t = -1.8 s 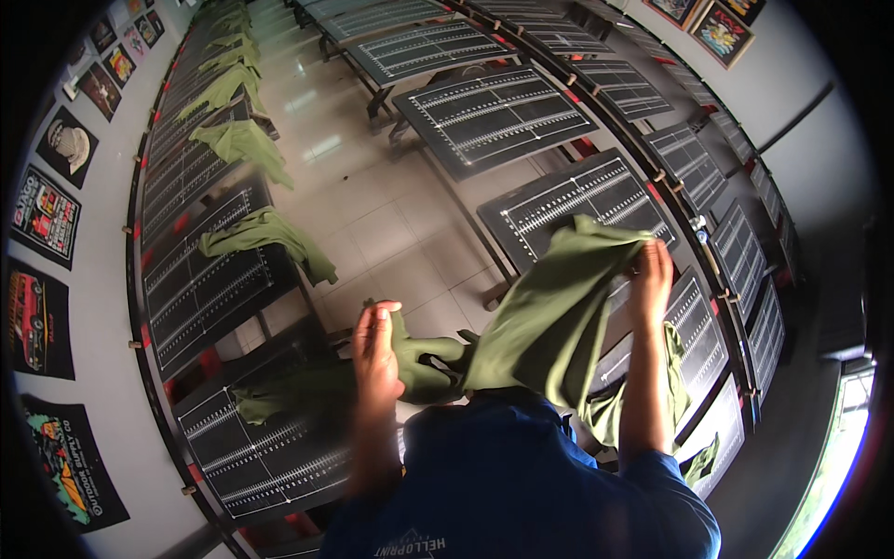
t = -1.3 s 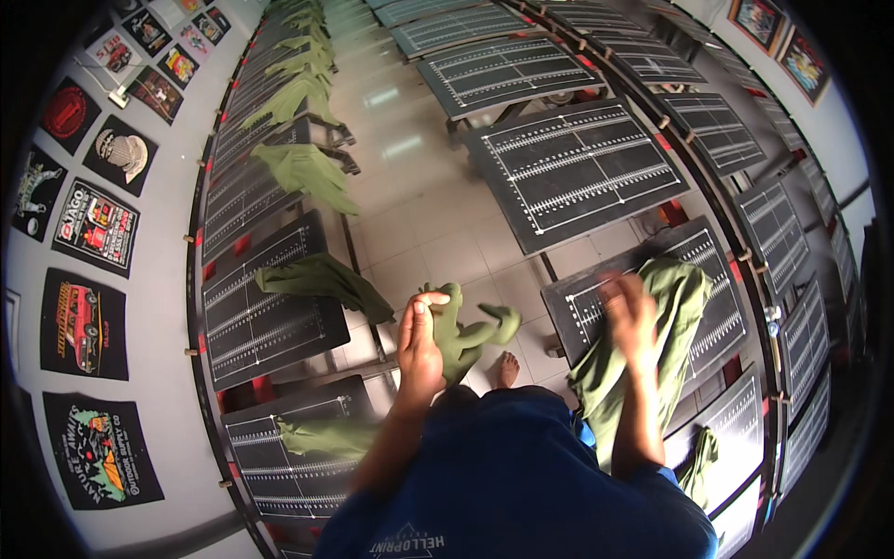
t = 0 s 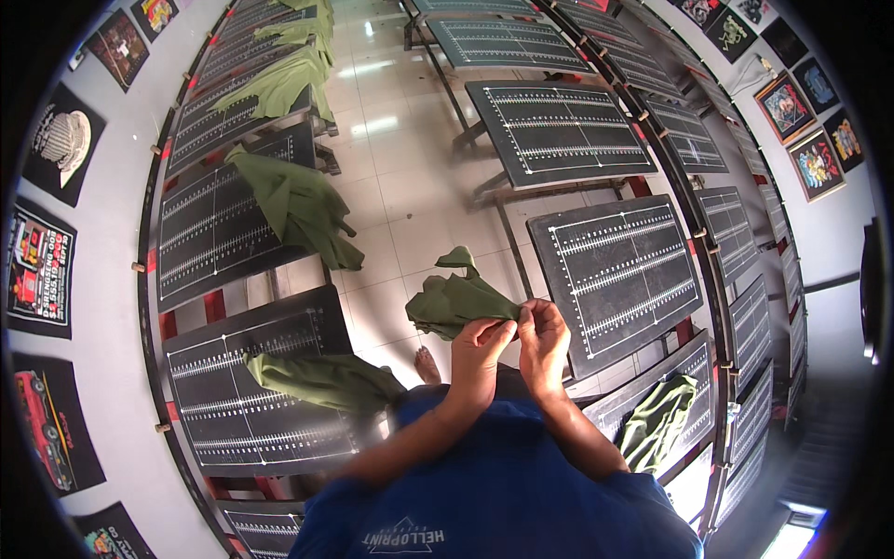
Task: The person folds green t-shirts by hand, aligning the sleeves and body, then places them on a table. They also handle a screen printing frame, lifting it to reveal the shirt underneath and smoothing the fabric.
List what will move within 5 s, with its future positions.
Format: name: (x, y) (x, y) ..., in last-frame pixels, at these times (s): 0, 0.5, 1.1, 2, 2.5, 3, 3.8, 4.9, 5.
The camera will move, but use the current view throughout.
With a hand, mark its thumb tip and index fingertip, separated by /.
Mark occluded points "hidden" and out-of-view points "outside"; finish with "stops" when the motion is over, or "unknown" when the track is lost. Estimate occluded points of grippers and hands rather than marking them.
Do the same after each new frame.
bunch of green fabric pieces: (458, 300) (480, 259) (392, 171) (368, 82) (372, 40) (390, 12) outside outside outside
green fabric piece: hidden hidden (545, 289) (581, 175) (581, 175) hidden hidden hidden hidden
green fabric piece: hidden hidden hidden hidden (527, 191) (513, 27) hidden hidden hidden
left hand: (506, 325)/(510, 319) (484, 265)/(485, 263) (297, 152)/(305, 142) (378, 79)/(382, 79) (340, 39)/(342, 35) (394, 8)/(399, 10) outside outside outside
right hand: (523, 309)/(518, 309) (518, 251)/(509, 256) (656, 321)/(648, 316) (402, 76)/(405, 77) (604, 176)/(604, 178) (411, 12)/(413, 13) (476, 25)/(474, 28) (501, 28)/(497, 29) (512, 26)/(509, 28)

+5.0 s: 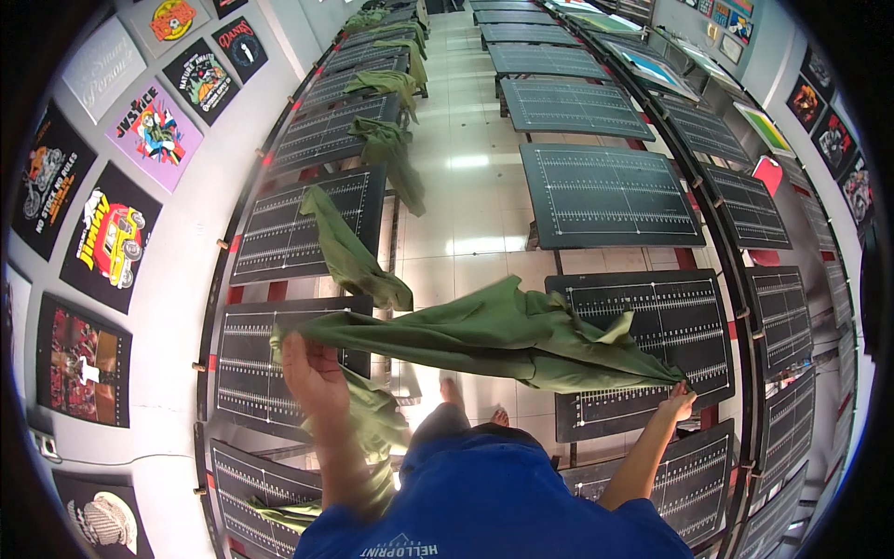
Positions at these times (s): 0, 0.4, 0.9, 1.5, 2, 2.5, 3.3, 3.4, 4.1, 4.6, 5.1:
bunch of green fabric pieces: (391, 338) (470, 273) (375, 189) (438, 138) (409, 94) (400, 68) (530, 80) (530, 77) hidden hidden hidden
green fabric piece: (576, 352) (601, 350) (601, 350) (601, 350) hidden hidden hidden hidden hidden hidden hidden
green fabric piece: hidden hidden (492, 205) (583, 204) (583, 204) (583, 204) hidden hidden hidden hidden hidden
green fabric piece: hidden hidden hidden hidden (452, 120) (563, 159) (578, 100) (578, 100) hidden hidden hidden
left hand: (297, 333)/(306, 324) (457, 237)/(468, 238) (343, 190)/(355, 188) (422, 134)/(425, 136) (396, 94)/(400, 96) (332, 51)/(336, 49) (433, 60)/(435, 63) (416, 70)/(417, 74) (428, 32)/(429, 35) (443, 40)/(442, 44) (431, 48)/(430, 51)
right hand: (690, 387)/(684, 385) (516, 244)/(514, 232) (548, 181)/(541, 184) (451, 136)/(453, 136) (486, 104)/(482, 110) (642, 142)/(643, 152) (560, 69)/(569, 73) (556, 63)/(565, 66) (489, 30)/(495, 30) (485, 17)/(489, 18) (485, 4)/(488, 3)

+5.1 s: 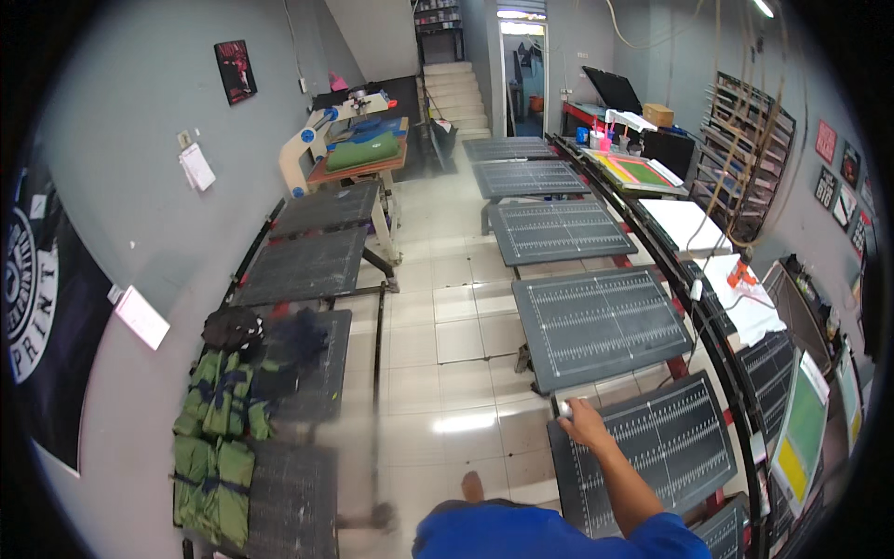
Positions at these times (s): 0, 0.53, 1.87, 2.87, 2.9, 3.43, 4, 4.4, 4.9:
green fabric roll with navy tie: (232, 489) (232, 489) (232, 489) (232, 489) (232, 489) (232, 489) (232, 489) (277, 509) (250, 509)
slim green fabric roll with navy tie: hidden hidden hidden (210, 483) (210, 483) (210, 483) (227, 498) (210, 457) (223, 482)
left hand: (397, 553)/(394, 556) (404, 350)/(404, 357) (417, 317)/(423, 320) (491, 365)/(498, 366) (494, 364)/(501, 365) (464, 487)/(466, 482) (320, 516)/(325, 512) (289, 508)/(302, 499) (264, 516)/(268, 519)
right hand: (561, 420)/(569, 402) (520, 279)/(527, 268) (432, 198)/(438, 197) (315, 396)/(308, 410) (302, 409)/(296, 423) (285, 475)/(278, 480) (236, 488)/(222, 477) (208, 459)/(198, 444) (268, 493)/(240, 490)

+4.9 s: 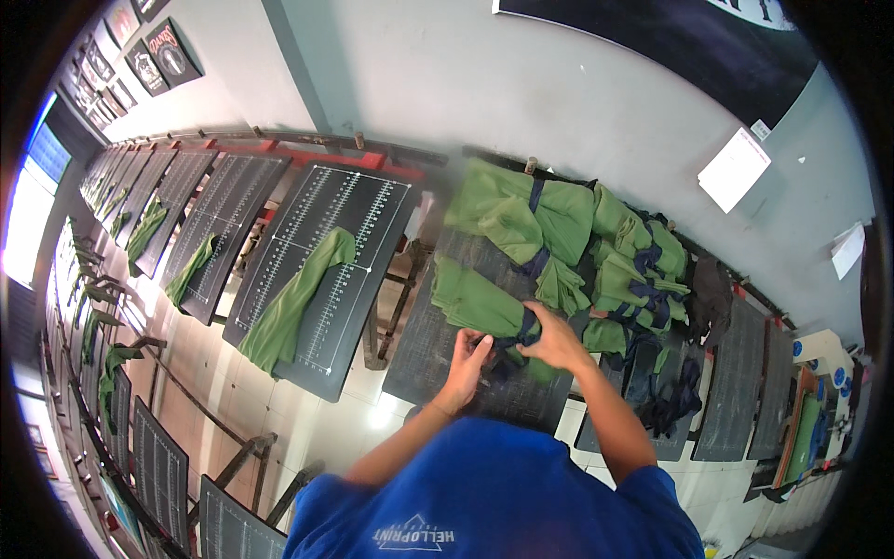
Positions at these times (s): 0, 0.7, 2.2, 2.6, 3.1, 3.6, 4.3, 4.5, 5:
green fabric roll with navy tie: (500, 316) (561, 386) (508, 351) (500, 351) (523, 349) (562, 414) (566, 426) (564, 417) (569, 409)
left hand: (488, 338)/(483, 327) (529, 400)/(510, 358) (474, 333)/(505, 332) (485, 365)/(484, 363) (495, 362)/(492, 320) (537, 438)/(542, 379) (548, 414)/(550, 396) (548, 398)/(550, 390) (554, 400)/(555, 388)
right hand: (518, 350)/(526, 301) (537, 413)/(552, 372) (537, 361)/(533, 341) (516, 366)/(525, 348) (528, 392)/(530, 340) (557, 397)/(555, 367) (567, 405)/(574, 378) (573, 399)/(587, 389) (569, 400)/(580, 389)

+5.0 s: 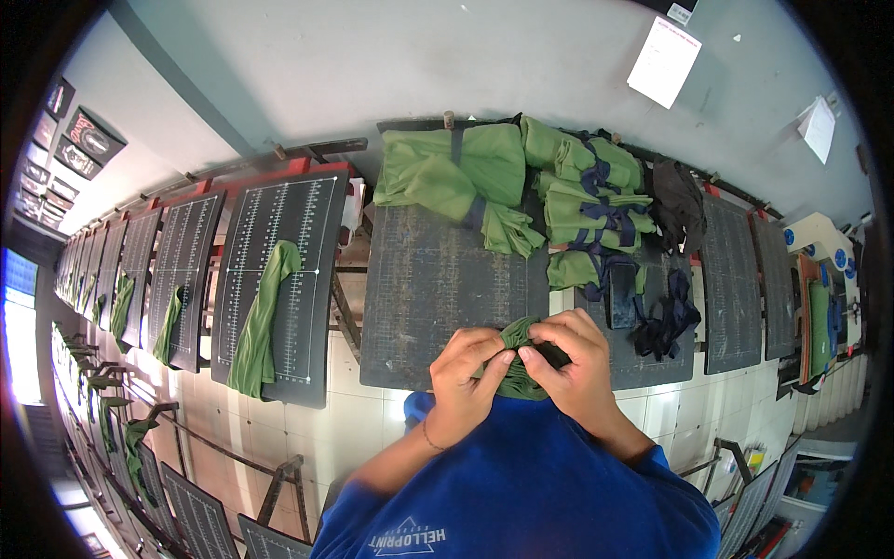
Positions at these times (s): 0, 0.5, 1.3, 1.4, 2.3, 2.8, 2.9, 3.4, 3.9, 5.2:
green fabric roll with navy tie: (522, 361) (523, 364) (526, 366) (527, 364) (435, 286) (435, 289) (433, 290) (379, 226) stops
slim green fabric roll with navy tie: (476, 211) (476, 211) (476, 211) (476, 211) (476, 211) (469, 190) (506, 185) (560, 287) (519, 247) (442, 328)
left hand: (510, 354)/(505, 341) (513, 356)/(508, 346) (512, 356)/(514, 345) (524, 365)/(516, 340) (422, 311)/(420, 308) (428, 322)/(430, 317) (431, 306)/(428, 306) (471, 354)/(479, 322) outside (441, 321)/(442, 315)
right hand: (523, 351)/(533, 336) (522, 350)/(532, 335) (521, 353)/(536, 333) (522, 351)/(533, 333) (518, 254)/(519, 247) (497, 208)/(506, 189) (533, 207)/(529, 198) (578, 331)/(561, 321) (529, 272)/(536, 248) (467, 350)/(472, 332)

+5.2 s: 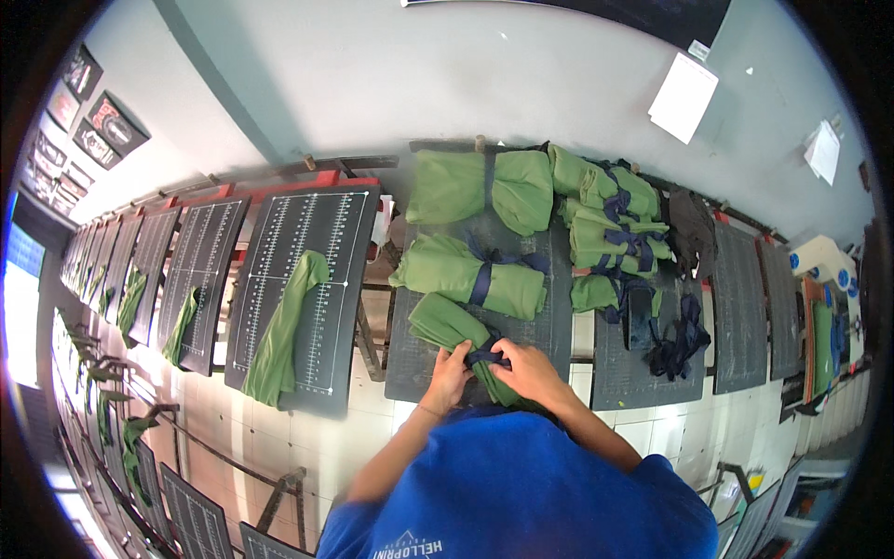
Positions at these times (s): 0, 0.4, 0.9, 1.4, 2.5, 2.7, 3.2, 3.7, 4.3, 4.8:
green fabric roll with navy tie: (472, 277) (472, 277) (464, 279) (462, 291) (565, 315) (560, 307) (553, 307) (545, 275) (549, 294) (490, 332)
slim green fabric roll with navy tie: (468, 347) (449, 341) (455, 372) (463, 361) (492, 319) stops
left hand: (467, 339)/(466, 334) (428, 329)/(434, 323) (435, 366)/(441, 361) (449, 362)/(453, 355) (470, 195)/(458, 186) (480, 204)/(467, 184) (481, 207)/(469, 181) (401, 235)/(396, 229) (487, 264)/(483, 254) (472, 342)/(462, 329)
right hand: (493, 368)/(498, 351) (526, 365)/(527, 362) (500, 279)/(506, 252) (483, 316)/(493, 273) (580, 350)/(594, 328) (574, 338)/(589, 317) (567, 338)/(582, 316) (567, 308)/(582, 274) (570, 335)/(585, 296) (529, 368)/(531, 347)

